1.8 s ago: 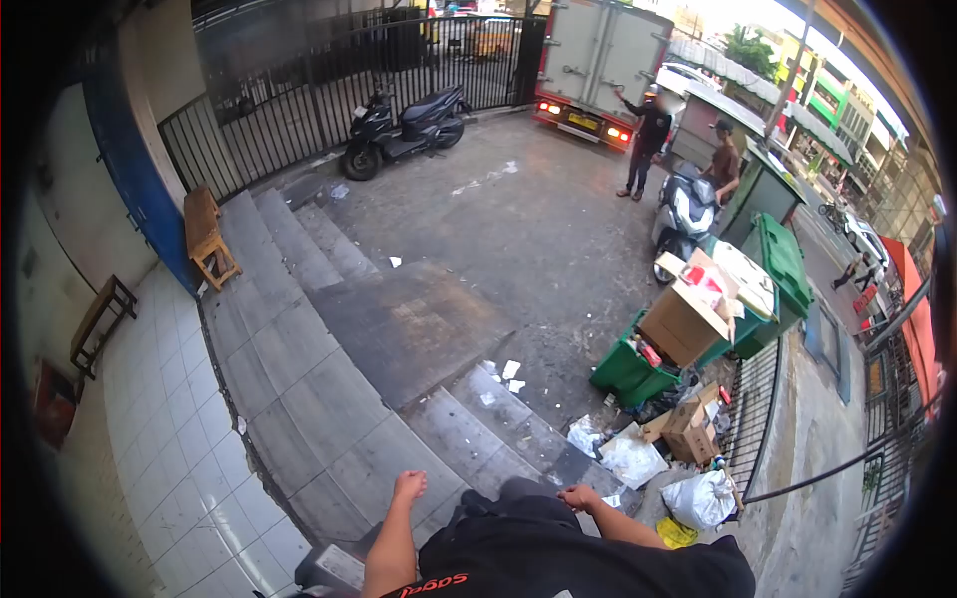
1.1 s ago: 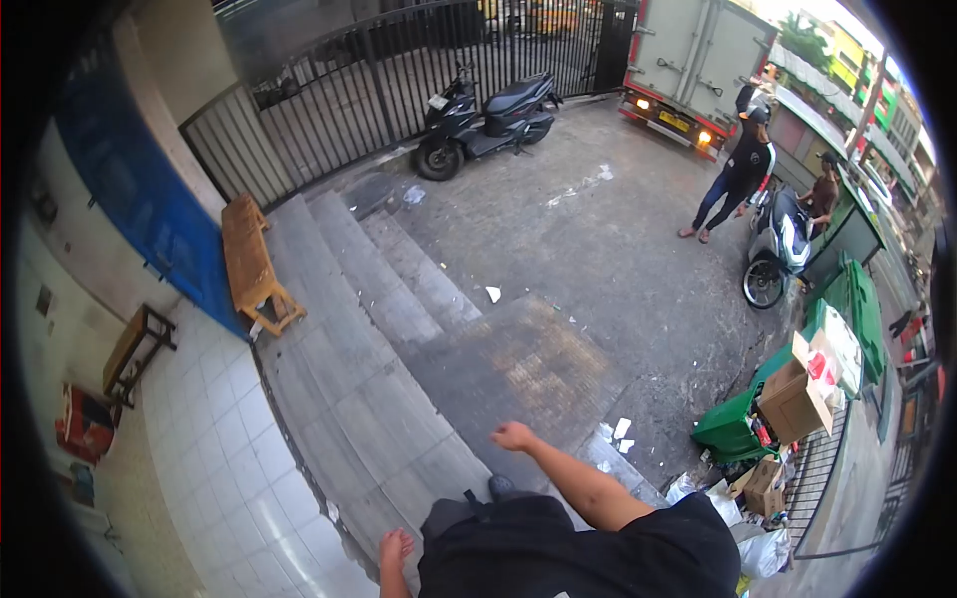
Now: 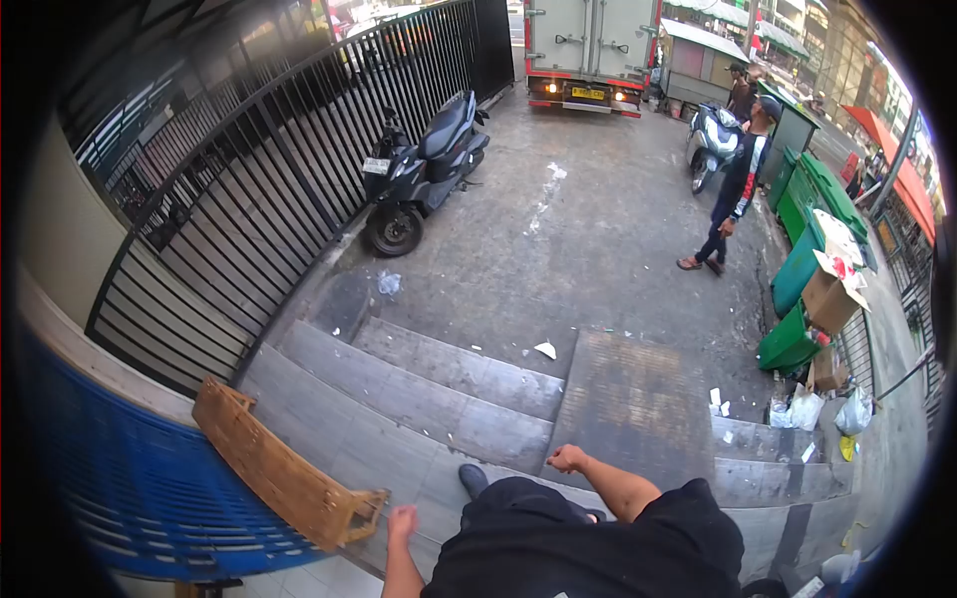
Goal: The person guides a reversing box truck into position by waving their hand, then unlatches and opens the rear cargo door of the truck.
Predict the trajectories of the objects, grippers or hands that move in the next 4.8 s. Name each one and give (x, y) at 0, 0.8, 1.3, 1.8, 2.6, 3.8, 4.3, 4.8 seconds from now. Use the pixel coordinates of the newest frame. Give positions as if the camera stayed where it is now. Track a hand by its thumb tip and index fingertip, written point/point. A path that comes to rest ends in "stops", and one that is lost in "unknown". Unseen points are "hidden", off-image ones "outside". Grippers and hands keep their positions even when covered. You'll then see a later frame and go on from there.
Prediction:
left hand: (414, 510)/(411, 510) (334, 418)/(335, 420) (315, 412)/(316, 416) (306, 402)/(306, 407) (291, 343)/(291, 349) (267, 344)/(268, 349) stops
right hand: (548, 462)/(554, 463) (488, 466)/(495, 474) (408, 432)/(416, 438) (396, 425)/(403, 431) (360, 313)/(366, 322) (170, 122)/(165, 109) (150, 141)/(130, 139) (119, 152)/(112, 159)

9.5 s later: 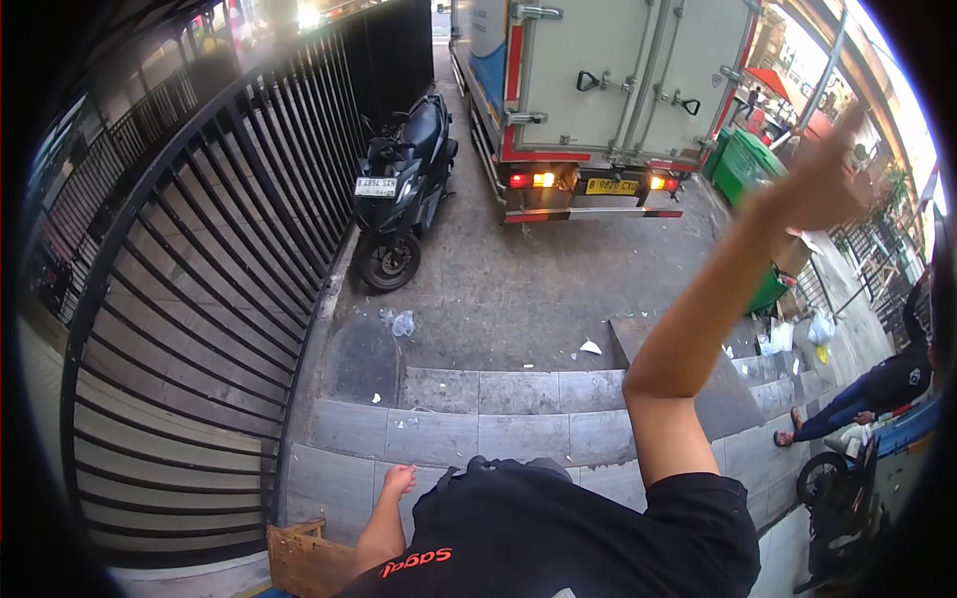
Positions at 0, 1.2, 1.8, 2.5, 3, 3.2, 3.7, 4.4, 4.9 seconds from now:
left hand: (416, 470)/(412, 472) (424, 466)/(422, 469) (426, 467)/(422, 470) (426, 467)/(421, 468) (431, 465)/(427, 467) (429, 470)/(426, 473) (437, 484)/(432, 486) (433, 509)/(429, 510) (435, 516)/(431, 517)
right hand: (838, 138)/(813, 123) (801, 135)/(732, 51) (811, 138)/(739, 57) unknown

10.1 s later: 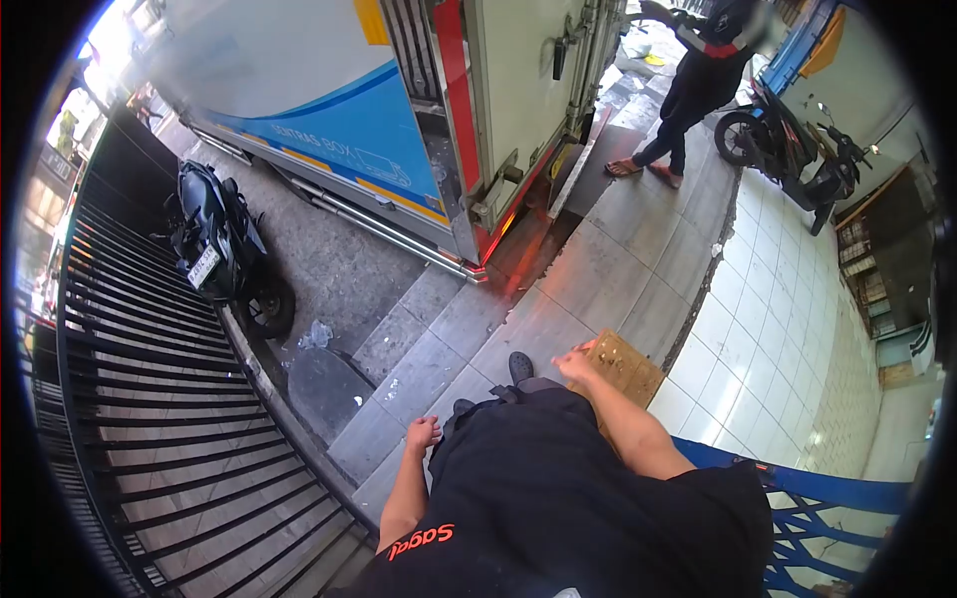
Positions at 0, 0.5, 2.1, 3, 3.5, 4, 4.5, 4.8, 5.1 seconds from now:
left hand: (436, 417)/(435, 422) (447, 416)/(444, 422) (874, 296)/(868, 312) outside unknown
right hand: (553, 359)/(561, 365) (548, 375)/(558, 376) (587, 358)/(588, 365) (601, 337)/(602, 347) unknown

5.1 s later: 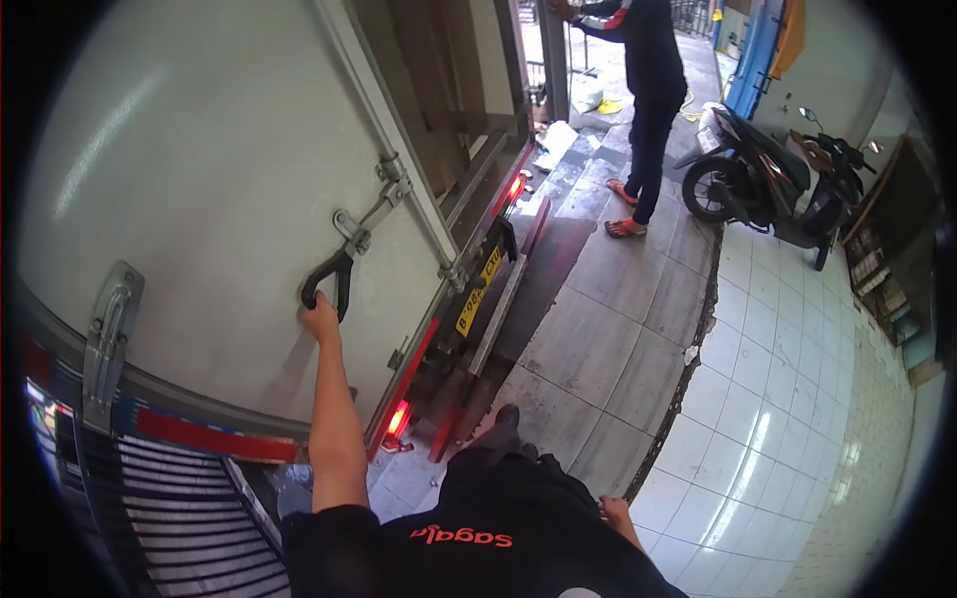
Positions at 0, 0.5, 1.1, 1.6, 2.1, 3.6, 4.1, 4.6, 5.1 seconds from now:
left hand: (319, 292)/(329, 305) (334, 287)/(309, 303) (376, 227)/(362, 233) (385, 228)/(363, 210) (353, 242)/(360, 214) (347, 242)/(349, 223) (417, 281)/(389, 270) (574, 461)/(561, 474) (602, 446)/(598, 457)
right hand: (601, 500)/(601, 507) (637, 416)/(637, 424) (632, 345)/(634, 351) (646, 330)/(648, 337) (660, 339)/(663, 344) (659, 330)/(661, 335) (671, 338)/(673, 342) (671, 341)/(674, 339) (636, 358)/(637, 354)

